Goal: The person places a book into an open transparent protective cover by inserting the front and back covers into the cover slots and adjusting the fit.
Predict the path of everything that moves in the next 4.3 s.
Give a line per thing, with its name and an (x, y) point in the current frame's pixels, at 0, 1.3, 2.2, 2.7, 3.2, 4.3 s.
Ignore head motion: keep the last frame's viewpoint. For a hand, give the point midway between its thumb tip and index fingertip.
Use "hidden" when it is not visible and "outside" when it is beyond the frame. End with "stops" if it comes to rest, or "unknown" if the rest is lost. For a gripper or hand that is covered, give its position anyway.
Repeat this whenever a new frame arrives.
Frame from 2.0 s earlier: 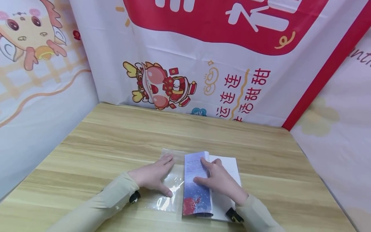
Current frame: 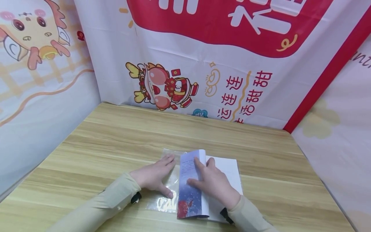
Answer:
right hand: (189, 169) (192, 167) (189, 167) (191, 162) (194, 167) (198, 177)

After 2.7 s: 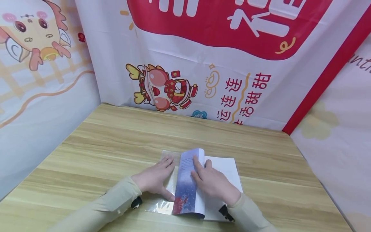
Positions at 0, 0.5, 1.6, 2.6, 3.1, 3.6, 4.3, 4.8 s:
right hand: (191, 163) (193, 168) (197, 178) (197, 190) stops

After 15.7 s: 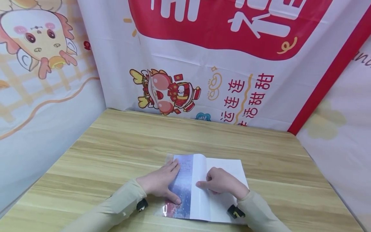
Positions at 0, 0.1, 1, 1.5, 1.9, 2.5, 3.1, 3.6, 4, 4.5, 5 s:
right hand: (199, 187) (199, 186) (201, 188) (200, 189) (199, 189) (198, 190) (199, 189) (196, 189) (198, 189) (194, 188) (192, 187)

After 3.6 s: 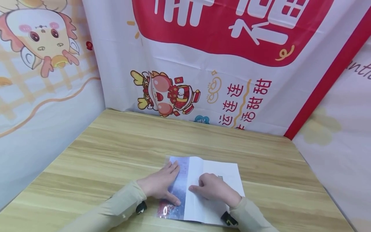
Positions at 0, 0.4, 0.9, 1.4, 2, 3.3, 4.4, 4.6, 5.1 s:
right hand: (194, 190) (196, 191) (192, 190) (190, 189) (196, 182) (190, 181) (189, 181) (191, 179) (190, 178)

